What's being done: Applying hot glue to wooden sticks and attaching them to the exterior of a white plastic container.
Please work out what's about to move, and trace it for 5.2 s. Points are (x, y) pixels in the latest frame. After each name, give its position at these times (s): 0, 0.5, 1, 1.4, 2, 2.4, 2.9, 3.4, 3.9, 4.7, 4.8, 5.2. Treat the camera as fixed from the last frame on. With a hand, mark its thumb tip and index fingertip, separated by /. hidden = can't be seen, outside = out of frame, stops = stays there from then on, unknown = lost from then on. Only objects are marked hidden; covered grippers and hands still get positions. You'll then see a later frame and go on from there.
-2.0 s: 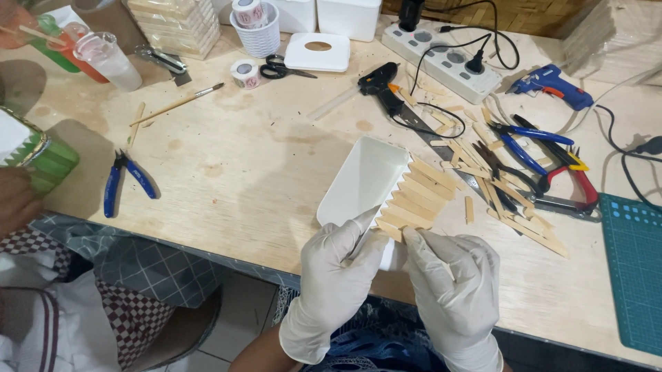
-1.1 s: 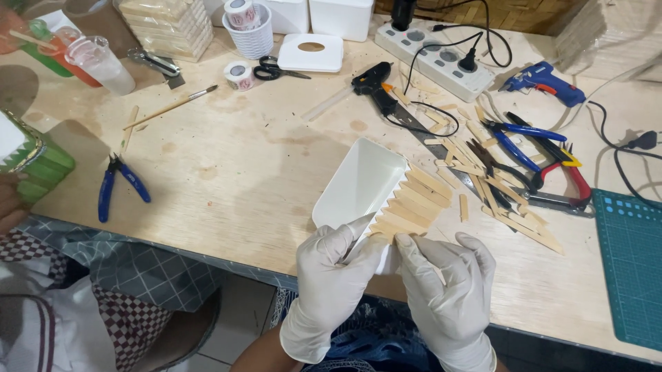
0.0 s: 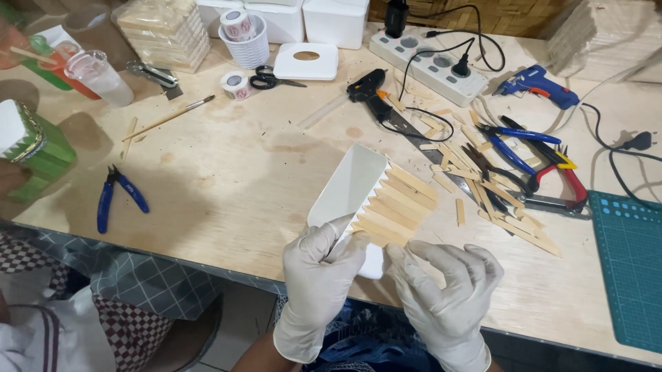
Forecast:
white plastic container clad with wooden sticks: (370, 208) (371, 211) (368, 207) (365, 201) (332, 161) (353, 166) (355, 169) (376, 187) stops
left hand: (363, 238)/(359, 214) (364, 248)/(359, 217) (364, 238)/(356, 207) (357, 235)/(348, 206) (377, 180)/(369, 166) (304, 176)/(309, 167) (326, 195)/(324, 197) (307, 183)/(312, 185) (321, 90)/(339, 99) (341, 115)/(366, 135) (339, 114)/(367, 132) (390, 119)/(396, 130)
right hand: (394, 247)/(395, 249) (394, 247)/(397, 258) (391, 263)/(385, 240) (410, 260)/(411, 245) (496, 170)/(499, 163) (503, 157)/(507, 152) (513, 158)/(513, 157) (511, 168)/(516, 159) (506, 199)/(502, 184) (519, 158)/(509, 162) (513, 159)/(503, 162) (494, 168)/(490, 166)

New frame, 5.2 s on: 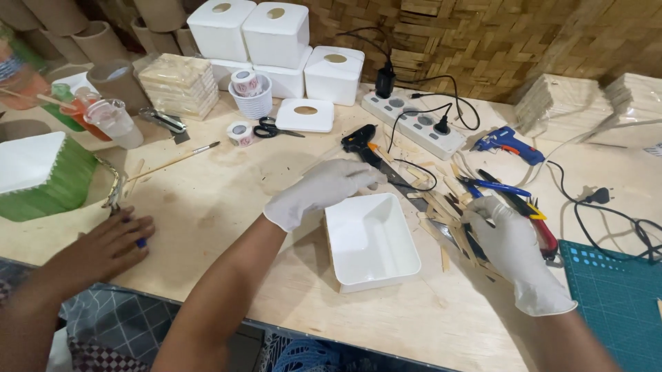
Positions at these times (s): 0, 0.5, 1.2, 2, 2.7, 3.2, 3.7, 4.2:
black hot glue gun: (361, 142) (361, 142) (361, 142) (361, 142) (361, 142) (361, 142) (358, 139) (377, 125)
pointed wooden craft stick: hidden hidden hidden hidden (367, 143) (343, 127) (320, 116) (303, 97)
left hand: (377, 172)/(383, 180) (374, 195)/(381, 190) (378, 191)/(384, 191) (365, 151)/(383, 184) (352, 153)/(356, 145) (347, 150)/(346, 145) (330, 135)/(328, 133) (317, 121)/(316, 120)
right hand: (471, 216)/(467, 213) (465, 223)/(463, 216) (466, 219)/(464, 216) (469, 218)/(464, 214) (371, 144)/(375, 140) (340, 130)/(345, 124) (347, 164)/(376, 147) (375, 136)/(387, 137)

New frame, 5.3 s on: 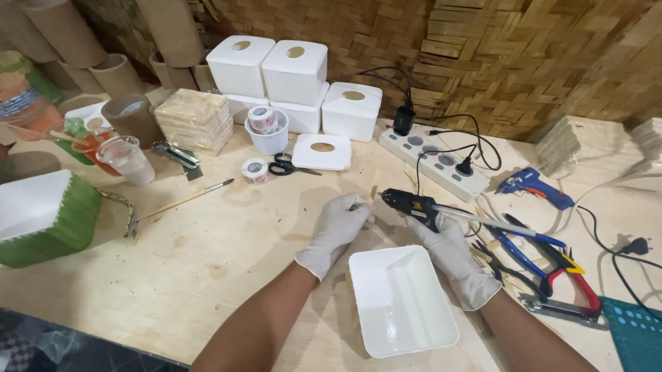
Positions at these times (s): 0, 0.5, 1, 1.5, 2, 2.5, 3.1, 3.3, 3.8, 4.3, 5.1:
black hot glue gun: (412, 206) (414, 207) (416, 202) (414, 204) (414, 206) (410, 207) (406, 216) (405, 217) (409, 211) stops
left hand: (371, 212)/(376, 211) (370, 214)/(373, 210) (368, 215)/(372, 210) (366, 216)/(373, 214) (367, 216)/(372, 209) (369, 218)/(374, 215) (368, 219)/(373, 218) (366, 222)/(372, 224) stops
right hand: (393, 214)/(399, 211) (399, 211)/(407, 215) (403, 208)/(410, 216) (402, 213)/(409, 221) (402, 218)/(408, 226) (395, 218)/(404, 227) (386, 226)/(390, 235) (385, 229)/(390, 236) (397, 221)/(402, 230) (395, 215)/(401, 226) (407, 216)/(411, 226)

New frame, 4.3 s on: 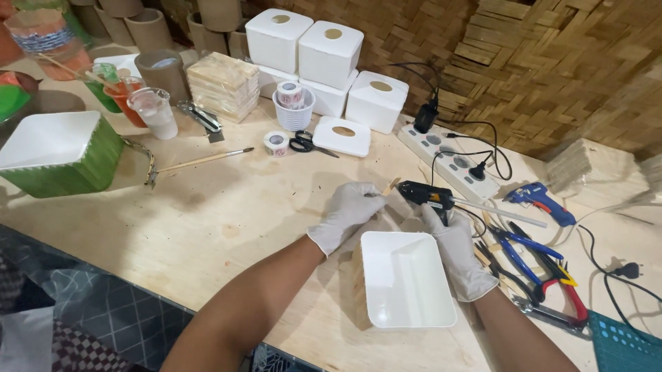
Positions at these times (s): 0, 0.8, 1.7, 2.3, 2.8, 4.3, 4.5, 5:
black hot glue gun: (426, 196) (426, 198) (426, 199) (425, 198) (425, 200) (401, 184) stops
pointed wooden craft stick: (389, 188) (390, 190) (390, 190) (390, 189) (388, 190) (361, 216) (389, 242) (514, 342)
left hand: (381, 208)/(384, 206) (380, 205)/(383, 206) (381, 205)/(384, 207) (382, 206)/(385, 206) (380, 206)/(383, 207) (366, 250)/(369, 247) (389, 273)/(399, 273) outside
right hand: (411, 202)/(414, 214) (421, 205)/(423, 216) (412, 207)/(415, 217) (403, 205)/(408, 218) (405, 205)/(410, 218) (411, 173)/(420, 160) (423, 243)/(411, 224) (485, 359)/(490, 337)

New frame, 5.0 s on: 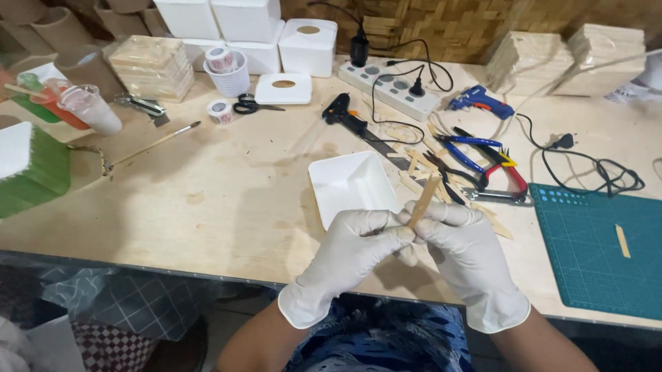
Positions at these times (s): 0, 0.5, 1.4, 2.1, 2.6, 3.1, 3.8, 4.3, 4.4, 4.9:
white plastic container clad with wooden sticks: (353, 190) (340, 191) (372, 202) (369, 206) (381, 211) (386, 218) (390, 223) (391, 229) (389, 229) (402, 231)
pointed wooden craft stick: (423, 202) (492, 222) (412, 238) (384, 237) (385, 240) (385, 247) (386, 251) (386, 257) (386, 257) (398, 270)
left hand: (426, 231)/(419, 244) (407, 211)/(362, 193) (346, 226)/(351, 190) (348, 234)/(359, 200) (360, 243)/(367, 208) (363, 245)/(370, 213) (370, 246)/(376, 221) (368, 252)/(374, 225) (368, 254)/(374, 228) (379, 271)/(377, 244)
right hand: (409, 224)/(411, 207) (483, 236)/(478, 224) (408, 263)/(420, 242) (416, 246)/(408, 235) (419, 251)/(401, 235) (419, 259)/(398, 242) (415, 267)/(399, 250) (412, 264)/(426, 254) (405, 270)/(431, 255) (413, 270)/(445, 269)

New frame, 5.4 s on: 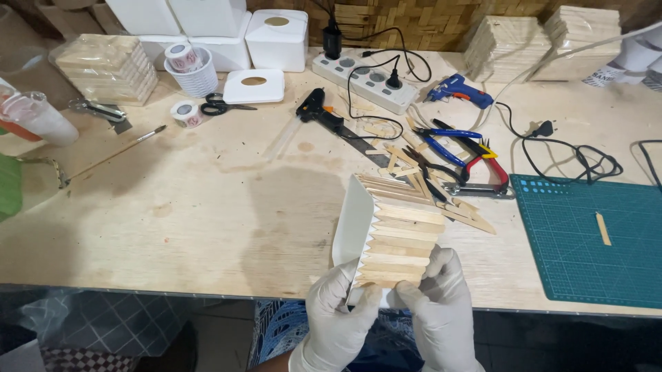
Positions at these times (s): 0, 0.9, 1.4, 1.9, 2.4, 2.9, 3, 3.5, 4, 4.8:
white plastic container clad with wooden sticks: (387, 238) (367, 227) (343, 203) (332, 196) (323, 205) (294, 173) (298, 168) (322, 153) (317, 159) (317, 180)
pointed wooden craft stick: (385, 284) hidden hidden (330, 239) (328, 251) hidden hidden hidden hidden hidden
left hand: (378, 283)/(378, 254) (343, 272)/(335, 242) (322, 235)/(326, 200) (324, 236)/(317, 204) (329, 250)/(323, 226) (320, 214)/(323, 186) (308, 207)/(326, 185) (355, 158)/(334, 141) (303, 128)/(307, 111) (289, 107)/(303, 132)
right hand: (402, 279)/(430, 279) (366, 270)/(391, 254) (331, 235)/(343, 205) (345, 245)/(366, 224) (338, 245)/(346, 208) (451, 135)/(453, 136) (447, 149)/(442, 151) (440, 174)/(443, 170) (437, 185)/(440, 181) (429, 187)/(431, 173)

